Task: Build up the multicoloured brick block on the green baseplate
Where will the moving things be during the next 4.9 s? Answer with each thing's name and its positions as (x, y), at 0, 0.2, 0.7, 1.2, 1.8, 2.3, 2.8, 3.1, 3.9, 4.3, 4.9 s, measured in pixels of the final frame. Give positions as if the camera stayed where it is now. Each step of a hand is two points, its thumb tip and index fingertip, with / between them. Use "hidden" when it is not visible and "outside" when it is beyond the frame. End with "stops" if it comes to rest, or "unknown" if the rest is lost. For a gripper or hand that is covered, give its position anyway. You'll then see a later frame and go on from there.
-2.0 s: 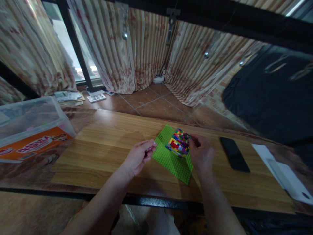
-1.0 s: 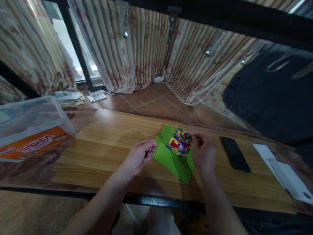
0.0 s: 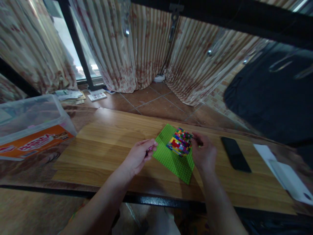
handful of small coloured bricks: (149, 150) (149, 150) (149, 150) (149, 150) (152, 153) (157, 154) (154, 151) (154, 152) (151, 153) stops
small pale brick: hidden hidden hidden hidden hidden hidden (197, 136) (206, 134) (193, 137) hidden hidden
left hand: (157, 142)/(156, 146) (157, 142)/(156, 146) (157, 142)/(156, 146) (157, 142)/(156, 146) (161, 143)/(160, 149) (164, 144)/(162, 153) (157, 143)/(163, 142) (160, 149)/(163, 142) (157, 147)/(160, 143) stops
right hand: (193, 139)/(191, 134) (192, 139)/(191, 134) (191, 137)/(192, 134) (193, 135)/(192, 134) (184, 139)/(181, 137) (165, 147)/(160, 146) (195, 136)/(196, 135) (206, 134)/(203, 135) (196, 139)/(192, 137) (196, 138)/(194, 134) (195, 137)/(194, 133)

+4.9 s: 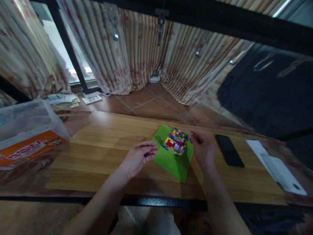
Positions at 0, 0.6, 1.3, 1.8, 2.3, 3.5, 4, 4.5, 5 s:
small pink brick: hidden hidden (156, 149) (182, 136) (192, 134) (184, 137) (183, 135) hidden hidden
left hand: (154, 148)/(155, 145) (155, 149)/(157, 145) (160, 146)/(162, 146) (149, 141)/(152, 144) (148, 142)/(152, 140) (150, 143)/(154, 141) stops
right hand: (190, 136)/(189, 132) (191, 136)/(191, 132) (156, 152)/(154, 151) (181, 138)/(181, 137) (193, 136)/(191, 133) (185, 138)/(183, 138) (184, 136)/(183, 137) (188, 136)/(187, 136) (185, 134)/(187, 134)

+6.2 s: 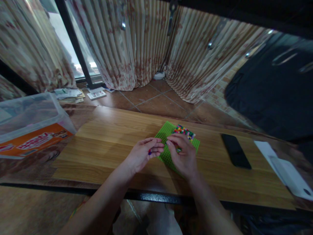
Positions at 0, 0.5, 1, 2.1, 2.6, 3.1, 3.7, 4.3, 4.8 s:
small white brick: hidden hidden (166, 142) (188, 132) (197, 131) (198, 132) (193, 134) stops
left hand: (158, 141)/(161, 141) (164, 144)/(164, 145) (160, 143)/(162, 141) stops
right hand: (170, 142)/(166, 140) (161, 148)/(157, 146) (169, 144)/(166, 144) (189, 133)/(188, 133) (196, 133)/(196, 131) (199, 133)/(196, 131) (194, 134)/(193, 134) stops

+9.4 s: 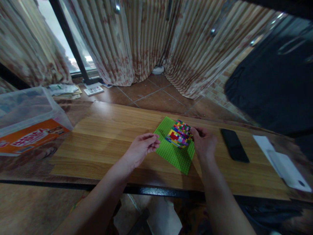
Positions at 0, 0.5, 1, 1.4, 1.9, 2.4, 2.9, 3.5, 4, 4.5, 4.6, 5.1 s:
small green brick: hidden hidden (156, 138) (159, 136) (160, 136) (180, 132) (193, 126) (199, 127) (194, 129) (192, 130) (192, 130) hidden
left hand: (159, 137)/(159, 138) (158, 138)/(159, 138) (157, 140)/(159, 137) (161, 135)/(160, 142) (162, 134)/(159, 144) (153, 133)/(160, 134) (158, 140)/(160, 135) (157, 139)/(158, 136) stops
right hand: (192, 128)/(190, 129) (191, 127)/(190, 129) (203, 125)/(196, 127) (174, 134)/(171, 131) (161, 140)/(157, 139) (180, 132)/(179, 130) (192, 128)/(195, 125) (201, 127)/(201, 126) (195, 130)/(193, 130) (192, 130)/(192, 131) (192, 130)/(192, 131) (195, 126)/(193, 129)

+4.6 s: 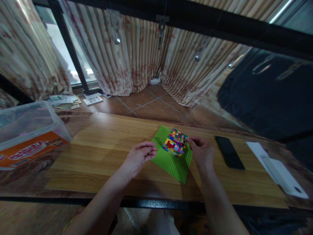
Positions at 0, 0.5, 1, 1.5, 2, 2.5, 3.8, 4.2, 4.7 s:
handful of small coloured bricks: hidden hidden hidden hidden hidden (153, 157) (148, 153) stops
small purple brick: hidden hidden hidden hidden hidden (155, 154) (186, 139) (184, 139) (186, 137)
left hand: (152, 149)/(155, 146) (152, 149)/(155, 146) (154, 150)/(156, 146) (160, 149)/(159, 146) (160, 149)/(159, 147) (160, 148)/(160, 149) (151, 143)/(155, 146) stops
right hand: (187, 138)/(188, 139) (190, 135)/(189, 138) (189, 136)/(186, 139) (167, 146)/(163, 144) (158, 151)/(152, 151) (156, 154)/(152, 153) (187, 140)/(184, 139) (185, 140)/(184, 139) (188, 138)/(187, 138)

